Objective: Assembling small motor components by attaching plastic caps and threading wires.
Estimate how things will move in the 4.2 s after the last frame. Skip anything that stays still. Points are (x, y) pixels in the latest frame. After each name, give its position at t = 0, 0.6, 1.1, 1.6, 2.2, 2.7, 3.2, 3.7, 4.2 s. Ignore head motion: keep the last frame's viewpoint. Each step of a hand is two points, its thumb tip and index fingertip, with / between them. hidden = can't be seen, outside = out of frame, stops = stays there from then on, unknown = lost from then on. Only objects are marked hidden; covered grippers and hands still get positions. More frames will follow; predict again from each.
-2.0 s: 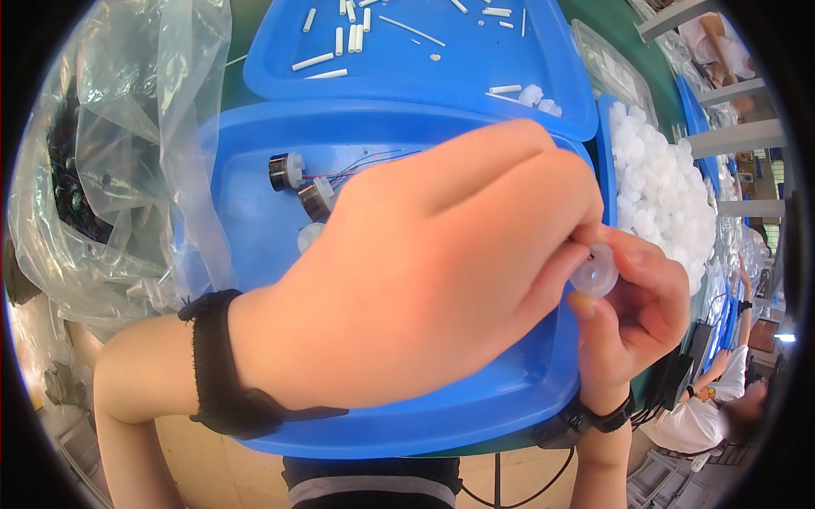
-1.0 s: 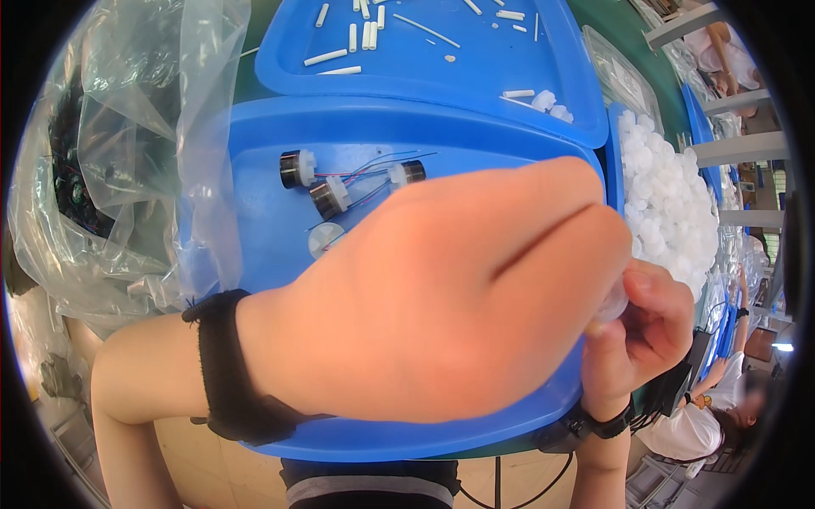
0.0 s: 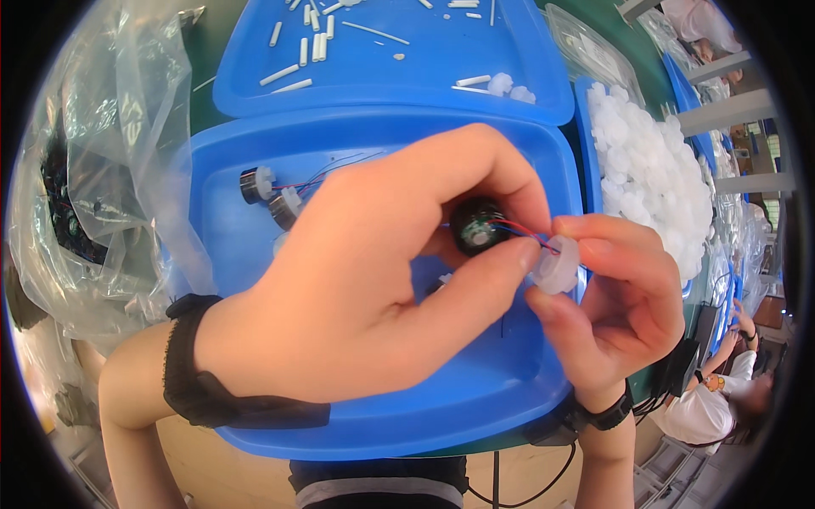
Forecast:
black cylindrical motor with wires: (479, 225) (473, 245) (482, 246) (490, 247) (494, 253) (497, 257) (494, 258) (517, 269) hidden
translucent white plastic cap: (555, 263) (556, 272) hidden hidden (594, 289) (572, 281) (569, 258) (573, 268) hidden
left hand: (492, 252)/(521, 228) (504, 269)/(531, 238) (517, 261)/(563, 245) (515, 253)/(568, 241) (513, 285)/(542, 267) (520, 279)/(544, 257) (518, 283)/(529, 269) (520, 286)/(532, 267) (514, 284)/(543, 264)
right hand: (533, 304)/(585, 246) (530, 315)/(589, 254) (555, 350)/(608, 282) (561, 334)/(621, 266) (561, 339)/(618, 263) (570, 305)/(592, 239) (554, 284)/(578, 268) (569, 288)/(582, 274) (555, 297)/(573, 266)

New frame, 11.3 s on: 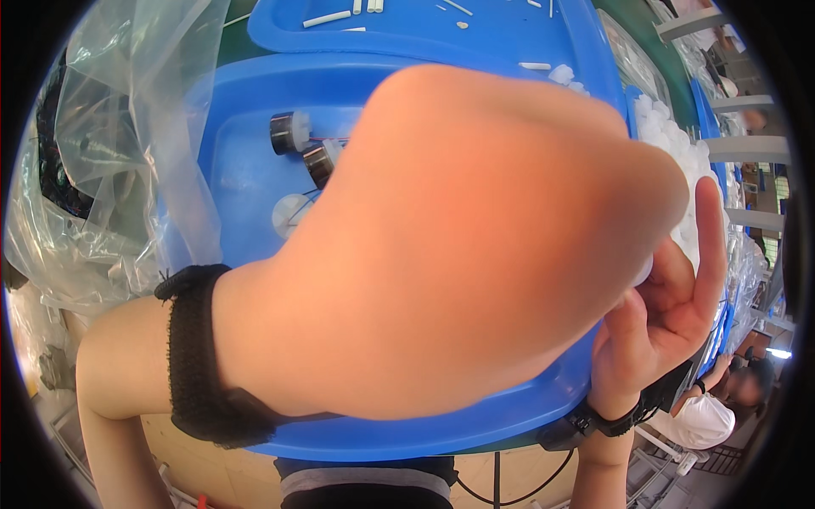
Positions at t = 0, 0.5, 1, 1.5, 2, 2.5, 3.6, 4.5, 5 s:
black cylindrical motor with wires: hidden hidden hidden hidden (555, 254) (561, 217) (586, 265) hidden hidden
translucent white plastic cap: (643, 270) (632, 261) (618, 269) (620, 235) (620, 231) (627, 245) (639, 264) (645, 246) (635, 263)
right hand: (627, 280)/(695, 182) (623, 265)/(705, 178) (597, 285)/(686, 178) (594, 248)/(690, 186) (624, 258)/(655, 222) (651, 260)/(648, 238) (637, 298)/(663, 196) (633, 299)/(676, 214) (611, 299)/(654, 234)

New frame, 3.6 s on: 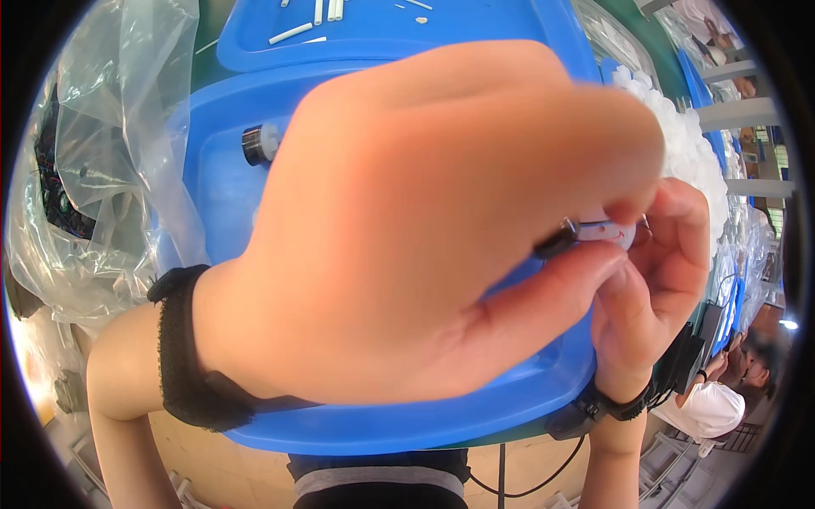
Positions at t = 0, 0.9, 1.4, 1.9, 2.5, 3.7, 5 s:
translucent white plastic cap: (614, 235) (619, 216) (609, 235) hidden hidden hidden hidden
left hand: (538, 225)/(589, 183) (541, 217)/(588, 196) (544, 236)/(585, 219) unknown
right hand: (613, 271)/(635, 159) (613, 274)/(651, 176) (587, 276)/(627, 200) (613, 283)/(652, 205) (600, 260)/(636, 162) (592, 314)/(676, 223) (592, 284)/(657, 192)

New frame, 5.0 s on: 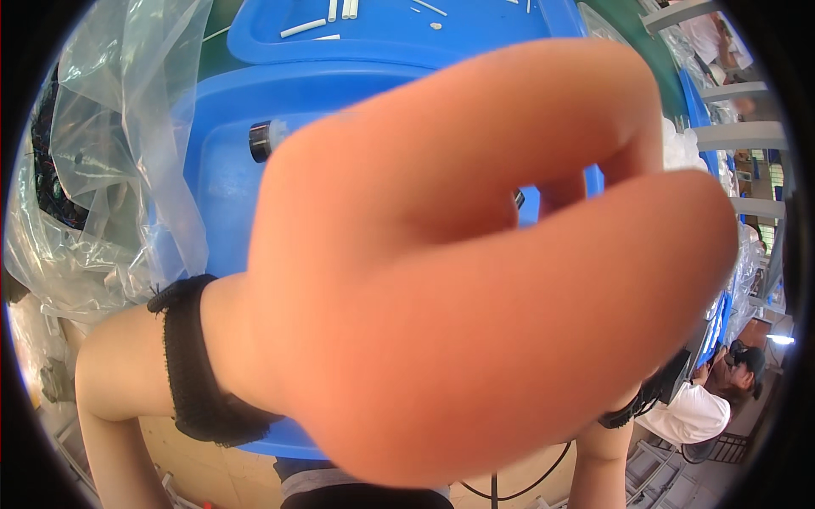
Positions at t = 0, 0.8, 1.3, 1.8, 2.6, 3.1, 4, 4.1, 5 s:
right hand: (597, 300)/(664, 214) (589, 330)/(664, 246) (580, 297)/(645, 229) (577, 298)/(645, 226) (572, 281)/(640, 235) (564, 268)/(637, 216) (607, 269)/(622, 227) (602, 266)/(619, 230) (592, 254)/(605, 228)

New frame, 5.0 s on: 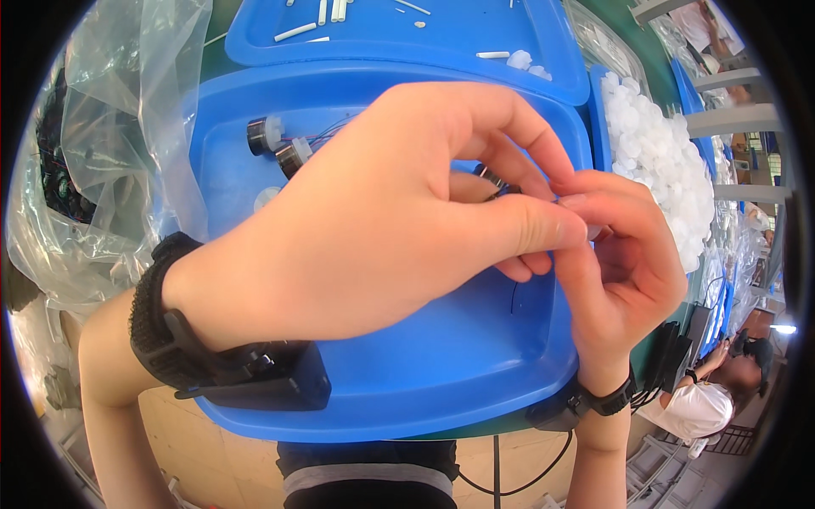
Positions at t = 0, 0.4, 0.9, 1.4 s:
black cylindrical motor with wires: (494, 182) (504, 200) (559, 228) (531, 207)
translucent white plastic cap: (592, 232) (595, 239) (612, 253) (619, 238)
left hand: (551, 230)/(561, 182) (522, 236)/(549, 199) (536, 230)/(563, 221) (548, 239)/(564, 220)
right hand: (569, 230)/(579, 203) (567, 237)/(581, 220) (590, 252)/(600, 236) (608, 253)/(629, 223)

